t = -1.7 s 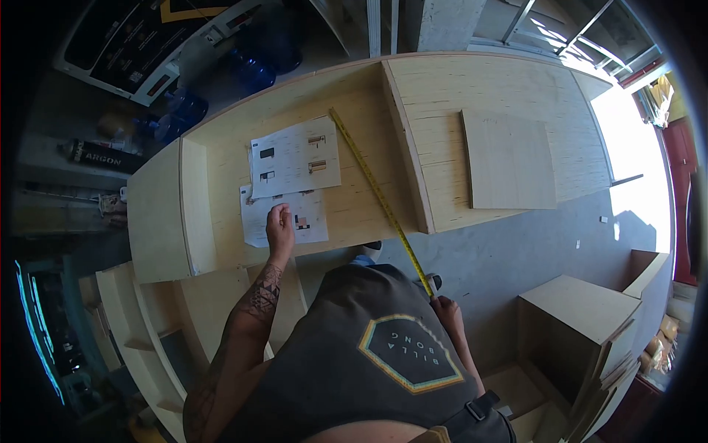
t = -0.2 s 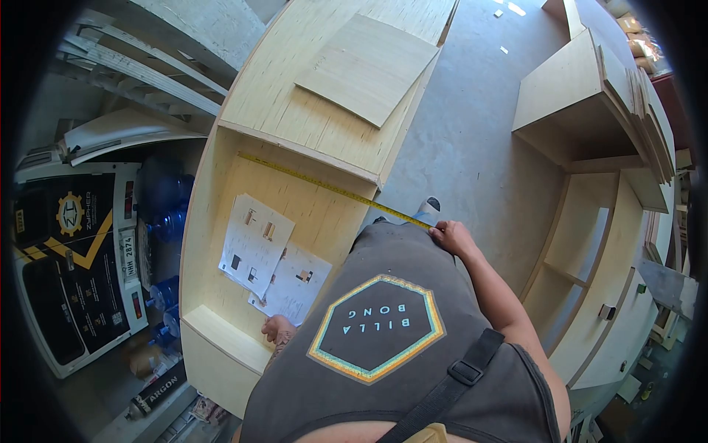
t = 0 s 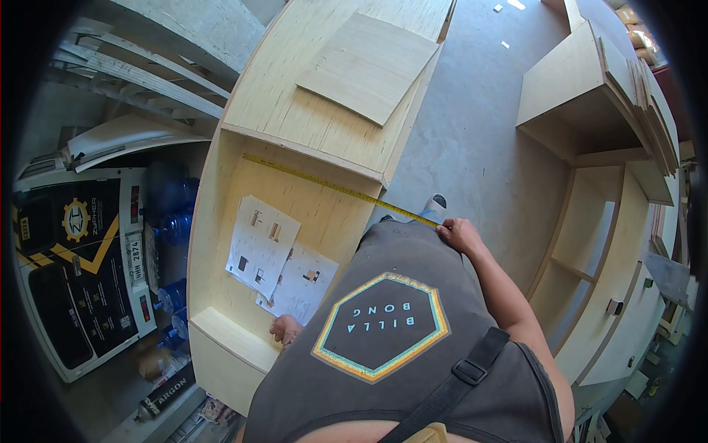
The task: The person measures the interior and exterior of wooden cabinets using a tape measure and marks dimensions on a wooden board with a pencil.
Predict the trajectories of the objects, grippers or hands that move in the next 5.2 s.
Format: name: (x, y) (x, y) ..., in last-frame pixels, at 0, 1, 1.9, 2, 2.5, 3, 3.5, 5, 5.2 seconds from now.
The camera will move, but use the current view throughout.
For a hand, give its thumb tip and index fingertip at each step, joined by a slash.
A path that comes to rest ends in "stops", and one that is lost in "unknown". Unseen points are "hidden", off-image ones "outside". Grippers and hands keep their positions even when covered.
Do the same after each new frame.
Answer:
left hand: (277, 321)/(277, 327) (277, 321)/(278, 327) (277, 320)/(277, 328) (277, 321)/(277, 329) (276, 320)/(277, 326) (274, 320)/(276, 327) (278, 318)/(279, 326) (282, 339)/(281, 349) (282, 339)/(282, 348)

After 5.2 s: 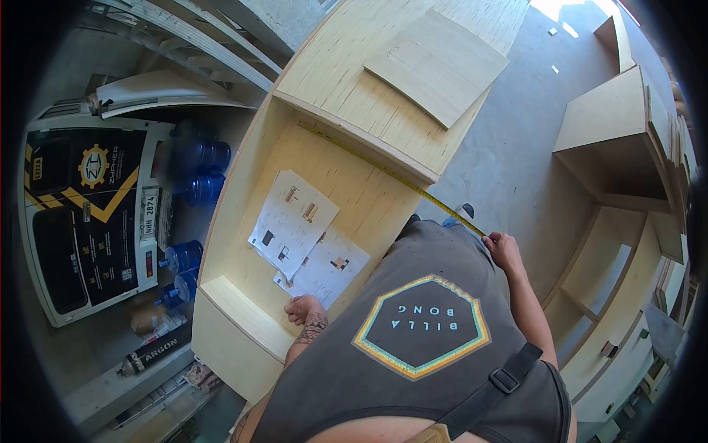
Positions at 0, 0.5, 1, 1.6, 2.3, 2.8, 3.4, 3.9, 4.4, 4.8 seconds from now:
yellow tape measure: (486, 237) (480, 232) (481, 232) (481, 232) (480, 232) (482, 232) (482, 232) (477, 227) (525, 162) (566, 154)
yellow pencil: hidden hidden hidden hidden hidden hidden hidden hidden (339, 98) (378, 41)
left hand: (291, 320)/(289, 329) (290, 316)/(288, 326) (292, 301)/(289, 309) (288, 302)/(284, 309) (293, 301)/(289, 308) (293, 301)/(289, 310) (291, 301)/(289, 309) (290, 300)/(287, 310) (353, 78)/(349, 75) (392, 40)/(389, 42)
right hand: (485, 237)/(489, 241) (479, 232)/(483, 234) (479, 232)/(483, 234) (480, 233)/(484, 234) (480, 233)/(484, 234) (480, 232)/(484, 235) (480, 231)/(485, 234) (477, 228)/(481, 229) (526, 160)/(523, 172) (568, 151)/(566, 163)

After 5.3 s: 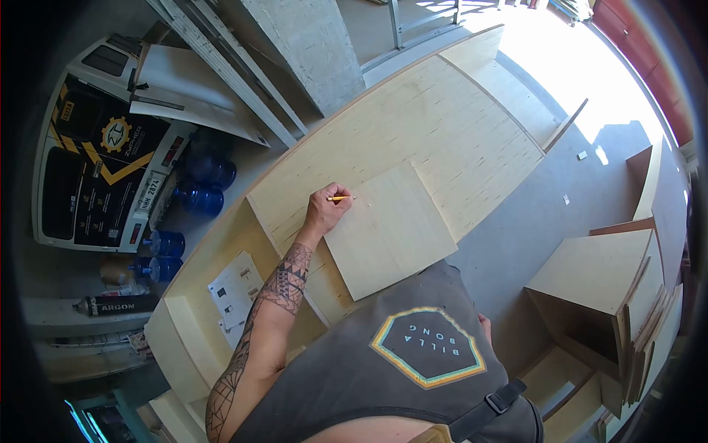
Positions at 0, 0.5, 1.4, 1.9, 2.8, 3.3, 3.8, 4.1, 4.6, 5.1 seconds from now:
yellow tape measure: (487, 306) (479, 283) (482, 287) (480, 282) (479, 284) (484, 282) (493, 269) (492, 297) (484, 316) (467, 330)
yellow pencil: (341, 198) (341, 197) (335, 192) (344, 192) (309, 200) (322, 252) (412, 284) (463, 300) hidden hidden
left hand: (348, 197)/(344, 198) (349, 197)/(345, 198) (349, 192)/(345, 194) (354, 189)/(349, 192) (322, 193)/(321, 193) (337, 239)/(337, 235) (371, 247)/(367, 237) (477, 291)/(472, 279) (471, 304)/(465, 299) (458, 331)/(456, 328)
right hand: (474, 310)/(469, 318) (478, 282)/(476, 294) (480, 287)/(479, 297) (480, 282)/(481, 292) (476, 284)/(477, 294) (483, 280)/(485, 291) (493, 270)/(488, 276) (494, 297)/(490, 306) (486, 316)/(486, 313) (464, 327)/(470, 324)

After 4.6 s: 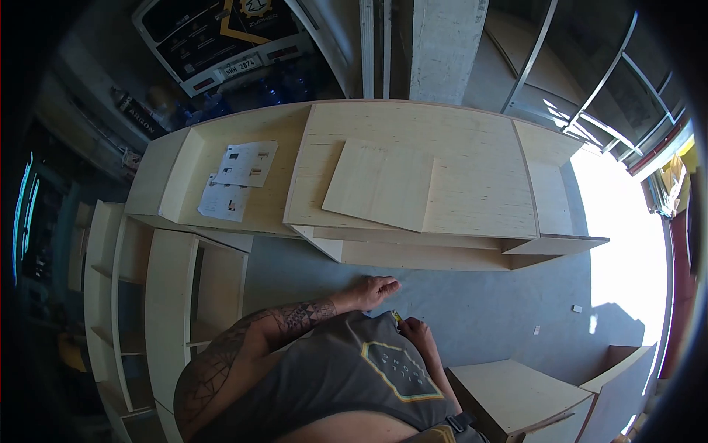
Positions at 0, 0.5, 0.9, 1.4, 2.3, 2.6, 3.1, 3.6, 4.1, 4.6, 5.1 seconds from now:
yellow tape measure: (399, 323) (377, 318) (340, 329) (302, 325) (301, 252) (300, 249) (303, 248) stops
left hand: (398, 289)/(396, 286) (370, 310)/(371, 308) (268, 297)/(270, 294) (264, 348)/(266, 346) (315, 338)/(317, 335) (310, 335)/(313, 332) stops
right hand: (401, 322)/(403, 325) (377, 313)/(384, 319) (343, 326)/(345, 325) (298, 320)/(302, 323) (300, 244)/(305, 245) (298, 241)/(303, 240) (301, 240)/(306, 240) stops

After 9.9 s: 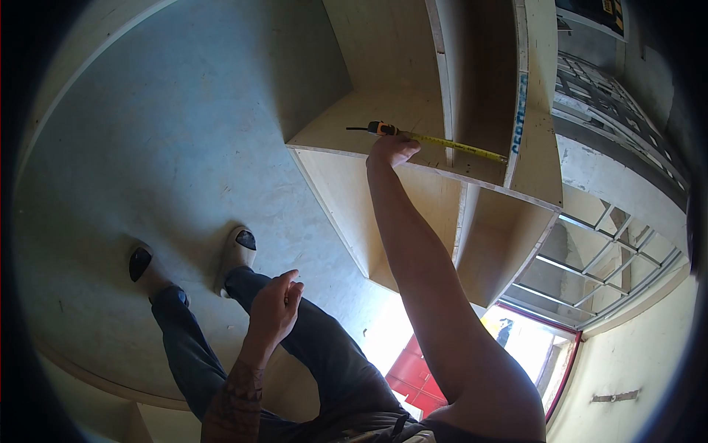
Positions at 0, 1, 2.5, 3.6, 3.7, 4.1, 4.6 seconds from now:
yellow tape measure: (382, 128) (382, 129) (479, 341) (402, 340) (408, 338) (421, 328) (433, 328)
yellow pencil: hidden hidden hidden (546, 213) (547, 209) (554, 184) (549, 213)
left hand: (301, 286)/(295, 275) (301, 285)/(295, 273) (540, 293)/(535, 290) (544, 220)/(544, 216) (545, 215)/(545, 211) (552, 189)/(552, 186) (547, 218)/(547, 215)
right hand: (409, 134)/(404, 137) (409, 134)/(404, 138) (484, 334)/(478, 335) (407, 334)/(396, 335) (413, 332)/(402, 333) (424, 322)/(415, 324) (434, 321)/(431, 325)

